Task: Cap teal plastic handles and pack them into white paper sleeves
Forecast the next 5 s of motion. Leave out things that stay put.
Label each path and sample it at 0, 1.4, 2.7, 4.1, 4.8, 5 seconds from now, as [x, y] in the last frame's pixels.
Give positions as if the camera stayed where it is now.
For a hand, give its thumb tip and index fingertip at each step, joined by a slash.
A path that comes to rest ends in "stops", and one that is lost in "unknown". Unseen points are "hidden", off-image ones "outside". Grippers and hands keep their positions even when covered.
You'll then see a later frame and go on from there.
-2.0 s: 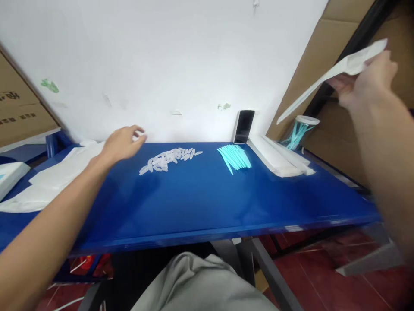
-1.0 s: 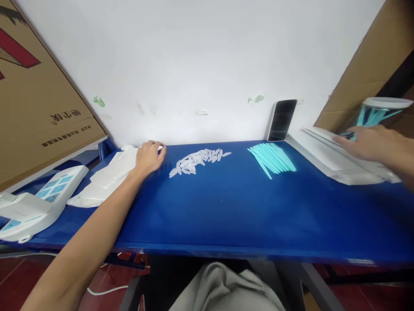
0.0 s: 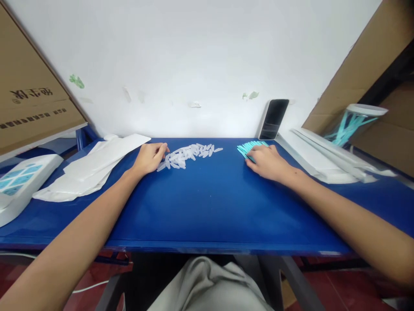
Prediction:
small bunch of teal handles: [249, 152] [218, 185] stops
pair of teal handles: hidden hidden hidden [237, 159] [231, 167] [230, 166]
left hand: [167, 145]/[169, 154] [200, 173]/[198, 176] [204, 178]/[201, 176] [201, 174]/[197, 176] [206, 176]/[213, 164] [203, 173]/[206, 160]
right hand: [246, 159]/[250, 164] [219, 195]/[210, 188] [219, 199]/[208, 192] [234, 171]/[230, 167] [231, 173]/[225, 170] [233, 173]/[225, 171]

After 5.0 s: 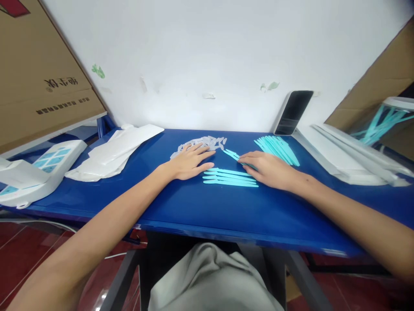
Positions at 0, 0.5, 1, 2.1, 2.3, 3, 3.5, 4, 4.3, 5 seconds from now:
pair of teal handles: [241, 160] [235, 164] [232, 167] stops
pair of teal handles: hidden hidden hidden hidden hidden [264, 153] [260, 153] [249, 154] [241, 160] [240, 160]
right hand: [244, 166]/[236, 164] [245, 168]/[231, 166] [243, 170]/[227, 167] [239, 175]/[225, 171] [238, 174]/[225, 170] [254, 160]/[257, 165] [253, 159]/[258, 165] [247, 162]/[248, 167] [243, 169]/[240, 169] [245, 167]/[239, 165]

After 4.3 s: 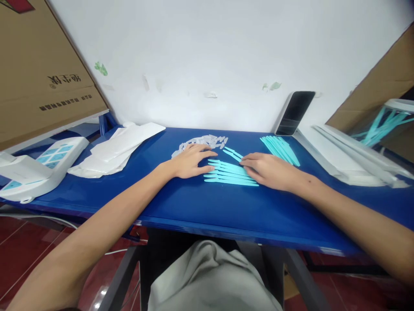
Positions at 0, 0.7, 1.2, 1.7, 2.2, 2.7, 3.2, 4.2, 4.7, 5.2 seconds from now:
pair of teal handles: [241, 159] [240, 159] [237, 161] [231, 162] [234, 162] [234, 162] [234, 162] hidden hidden hidden
teal plastic handle: hidden hidden hidden hidden hidden [267, 151] [251, 152] [240, 157] [235, 158] [233, 157]
left hand: [216, 169]/[218, 156] [217, 165]/[218, 154] [215, 161]/[216, 152] [211, 156]/[213, 149] [212, 160]/[216, 156] [215, 164]/[218, 155] stops
right hand: [244, 168]/[240, 168] [246, 166]/[239, 164] [245, 167]/[235, 165] [233, 174]/[226, 163] [245, 165]/[244, 152] [254, 160]/[257, 152] [246, 167]/[243, 156] [238, 175]/[228, 165] [238, 171]/[230, 163] [236, 176]/[227, 163]

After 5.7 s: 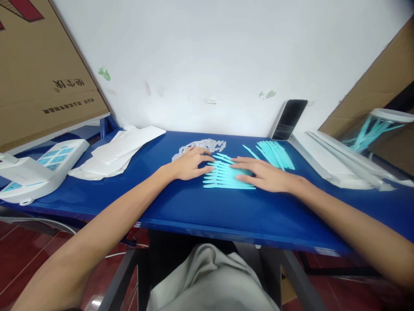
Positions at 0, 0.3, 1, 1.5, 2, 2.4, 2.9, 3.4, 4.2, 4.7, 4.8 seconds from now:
teal plastic handle: [228, 187] [230, 189] [229, 190] [229, 189] [241, 208] [249, 168] [254, 151] [232, 174] [230, 184] [232, 187] [232, 188]
translucent plastic cap: hidden hidden hidden hidden [193, 156] [195, 157] [199, 149] [199, 177] [206, 188] [210, 194] [211, 195]
left hand: [214, 169]/[215, 162] [214, 169]/[215, 163] [207, 157]/[209, 154] [192, 157]/[196, 151] [196, 160]/[199, 160] [198, 160]/[198, 161] [202, 149]/[201, 152] [199, 181]/[202, 175] [207, 191]/[194, 198] [212, 198]/[197, 209] [213, 200]/[197, 211]
right hand: [236, 180]/[227, 167] [235, 180]/[226, 167] [235, 180]/[227, 173] [232, 193]/[232, 194] [241, 209]/[244, 209] [238, 175]/[243, 177] [252, 150]/[254, 150] [236, 175]/[230, 174] [231, 185]/[224, 184] [230, 191]/[226, 190] [230, 192]/[228, 191]

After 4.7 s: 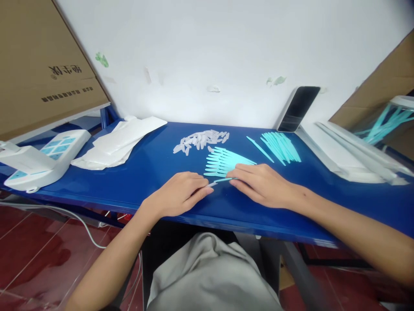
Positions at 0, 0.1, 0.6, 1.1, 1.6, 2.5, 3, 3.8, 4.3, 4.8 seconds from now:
teal plastic handle: [234, 178] [234, 179] [237, 181] [236, 182] [238, 185] [232, 183] [243, 186] [233, 181] [231, 188] [234, 190]
translucent plastic cap: [211, 185] [212, 186] [214, 189] [216, 189] [218, 188] [213, 186] [229, 197] [213, 180] [211, 183] [214, 188]
left hand: [214, 188]/[198, 199] [215, 191]/[198, 201] [216, 193]/[197, 203] [216, 193]/[201, 203] [219, 193]/[204, 202] [195, 173]/[198, 159] [196, 175]/[198, 161] [193, 171]/[199, 166] [193, 173]/[198, 171] [193, 171]/[198, 172]
right hand: [232, 182]/[228, 182] [232, 183]/[230, 183] [237, 183]/[241, 186] [230, 186]/[233, 186] [227, 189]/[222, 185] [229, 187]/[218, 182] [220, 209]/[248, 197] [230, 182]/[227, 183] [228, 188]/[221, 185] [230, 188]/[224, 188]

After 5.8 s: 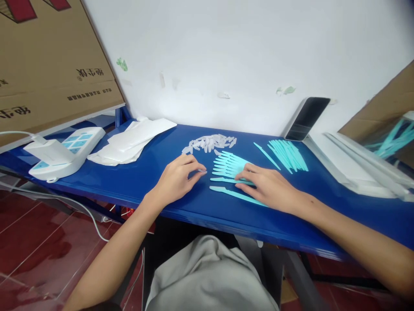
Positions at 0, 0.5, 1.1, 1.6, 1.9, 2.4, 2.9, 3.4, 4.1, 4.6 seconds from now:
teal plastic handle: [237, 181] [240, 180] [242, 176] [245, 176] [248, 172] [245, 174] [242, 186] [238, 197] [244, 185] [243, 187]
translucent plastic cap: [201, 170] [203, 172] [210, 170] [213, 175] [214, 175] [215, 177] [222, 189] [218, 204] [224, 188] [225, 189]
left hand: [203, 172]/[206, 172] [205, 173]/[206, 173] [208, 174]/[210, 169] [215, 181]/[216, 175] [217, 179]/[216, 175] [219, 181]/[217, 177] [226, 195]/[229, 189] [225, 194]/[229, 200] [228, 192]/[216, 197] [227, 193]/[214, 201]
right hand: [238, 185]/[236, 183] [239, 181]/[246, 185] [244, 177]/[240, 177] [247, 178]/[240, 176] [250, 176]/[244, 175] [248, 176]/[244, 177] [242, 190]/[235, 187] [241, 197]/[237, 195] [241, 191]/[240, 190] [240, 193]/[240, 191]

